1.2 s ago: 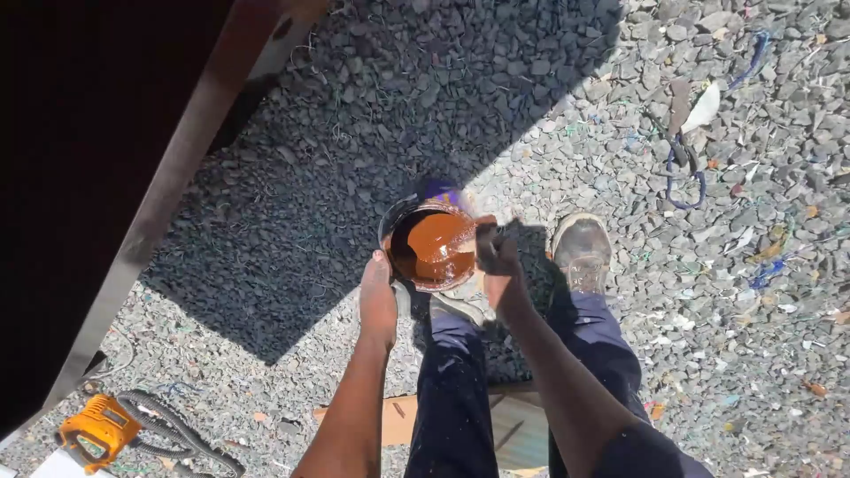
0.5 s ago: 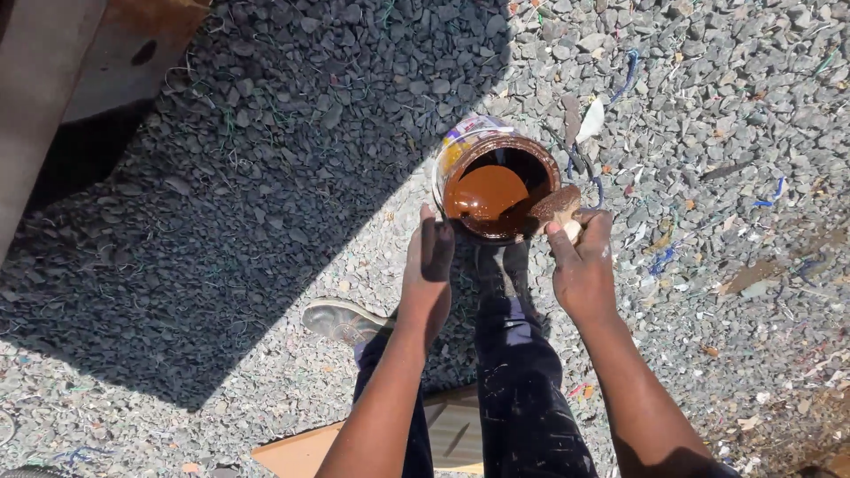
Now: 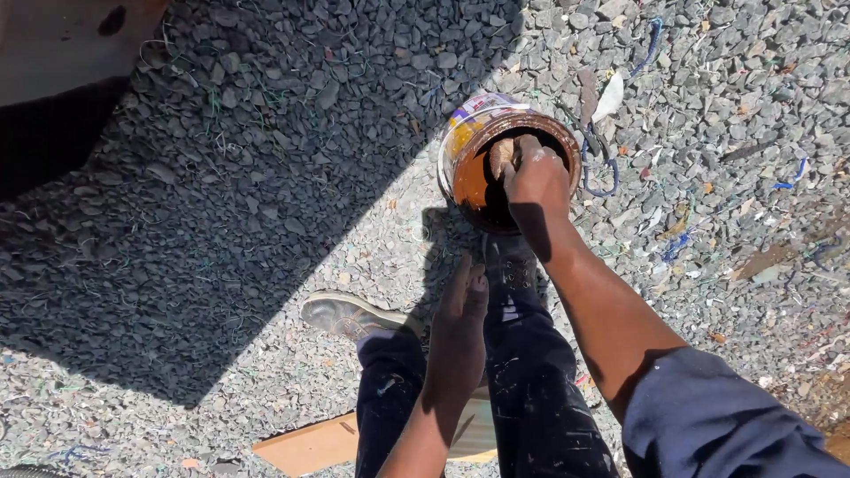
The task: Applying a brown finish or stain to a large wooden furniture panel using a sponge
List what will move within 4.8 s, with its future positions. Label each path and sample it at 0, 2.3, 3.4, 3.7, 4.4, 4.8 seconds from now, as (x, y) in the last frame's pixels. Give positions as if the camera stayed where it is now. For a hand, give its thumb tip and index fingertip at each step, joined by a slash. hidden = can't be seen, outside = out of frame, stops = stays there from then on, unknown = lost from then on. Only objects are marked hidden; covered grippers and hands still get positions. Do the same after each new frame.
round stain-soaked sponge: (506, 157) (527, 228) (492, 195) (534, 293) hidden hidden
left hand: (479, 280)/(467, 251) (402, 406)/(427, 359) outside/(401, 436) outside unknown
right hand: (504, 168)/(521, 144) (521, 202)/(503, 208) (494, 198)/(512, 181) (540, 247)/(512, 259) unknown

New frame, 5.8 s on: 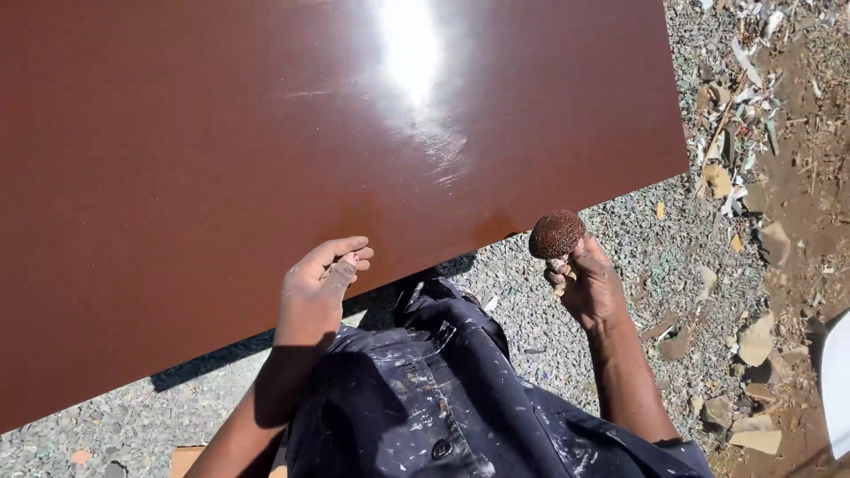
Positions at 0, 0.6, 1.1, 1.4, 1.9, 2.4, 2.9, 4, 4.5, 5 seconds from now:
round stain-soaked sponge: (556, 238) (540, 148) (449, 185) (605, 133) (570, 148) (433, 189) (672, 105) (711, 90) (360, 186) (576, 108)
left hand: (350, 262)/(365, 245) (415, 207)/(426, 205) (392, 194)/(402, 190) (408, 160)/(410, 161) (369, 145)/(375, 145) (348, 165)/(362, 165) (425, 134)/(429, 137) (450, 130)/(450, 134) (342, 127)/(353, 134) (439, 128)/(442, 134)
right hand: (573, 248)/(570, 233) (546, 176)/(546, 144) (460, 193)/(466, 178) (604, 147)/(608, 125) (576, 146)/(582, 151) (440, 223)/(432, 194) (677, 102)/(683, 98) (714, 87)/(720, 81) (372, 178)/(373, 183) (573, 140)/(584, 107)

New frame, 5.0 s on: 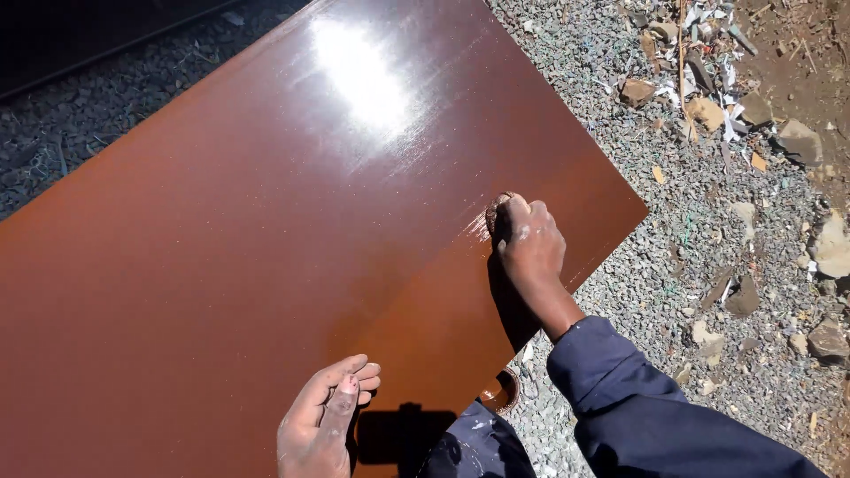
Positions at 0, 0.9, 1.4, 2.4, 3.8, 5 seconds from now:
round stain-soaked sponge: (502, 214) (683, 250) (593, 157) (329, 347) (522, 412) (481, 386)
left hand: (350, 381)/(362, 363) (452, 292)/(454, 283) (489, 287)/(499, 289) outside (515, 475)/(509, 463) (487, 447)/(482, 446)
right hand: (514, 247)/(509, 210) (687, 250)/(680, 239) (598, 128)/(590, 146) (324, 348)/(345, 339) (520, 417)/(518, 404) (484, 381)/(483, 383)

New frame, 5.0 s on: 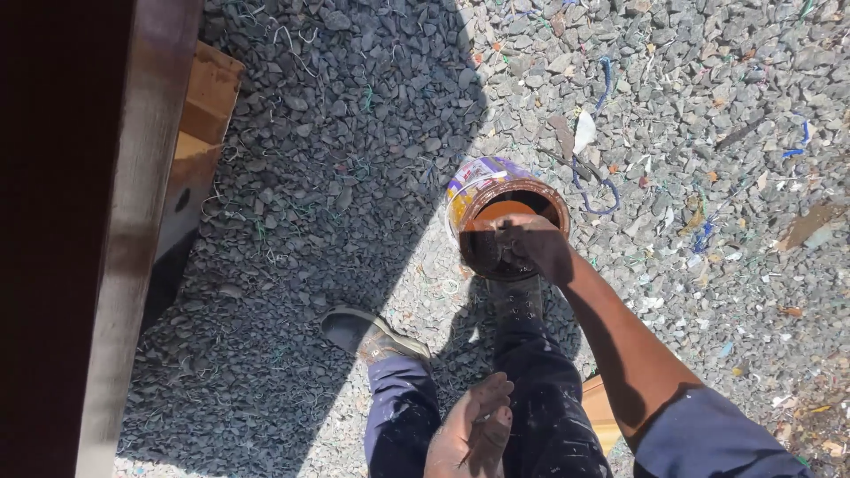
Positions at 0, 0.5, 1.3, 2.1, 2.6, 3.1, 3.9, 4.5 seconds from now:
left hand: (506, 402)/(503, 381) (494, 435)/(496, 404) unknown

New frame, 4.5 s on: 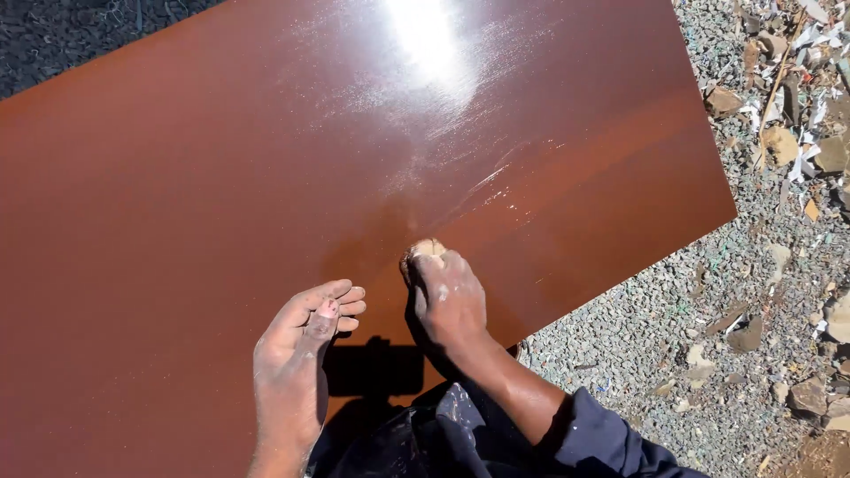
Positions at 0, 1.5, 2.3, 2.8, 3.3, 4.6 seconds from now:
round stain-soaked sponge: (422, 258) (719, 63) (515, 131) (746, 64) (597, 398) (497, 348)
left hand: (335, 299)/(354, 285) (422, 246)/(432, 243) (388, 266)/(398, 255) (461, 274)/(465, 260) outside (506, 420)/(505, 418)
right hand: (432, 288)/(423, 271) (719, 54)/(731, 46) (526, 150)/(522, 122) (763, 62)/(767, 66) (613, 429)/(599, 379) (501, 351)/(498, 343)

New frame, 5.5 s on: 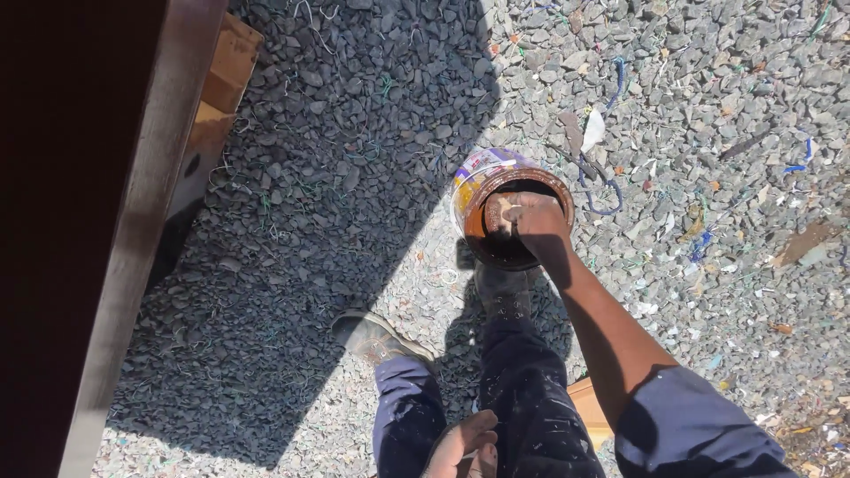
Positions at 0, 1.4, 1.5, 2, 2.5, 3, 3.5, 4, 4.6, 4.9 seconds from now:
round stain-soaked sponge: (502, 216) outside hidden hidden hidden hidden hidden hidden hidden hidden
left hand: (490, 442)/(490, 414) outside unknown
right hand: (515, 211)/(505, 210) outside unknown

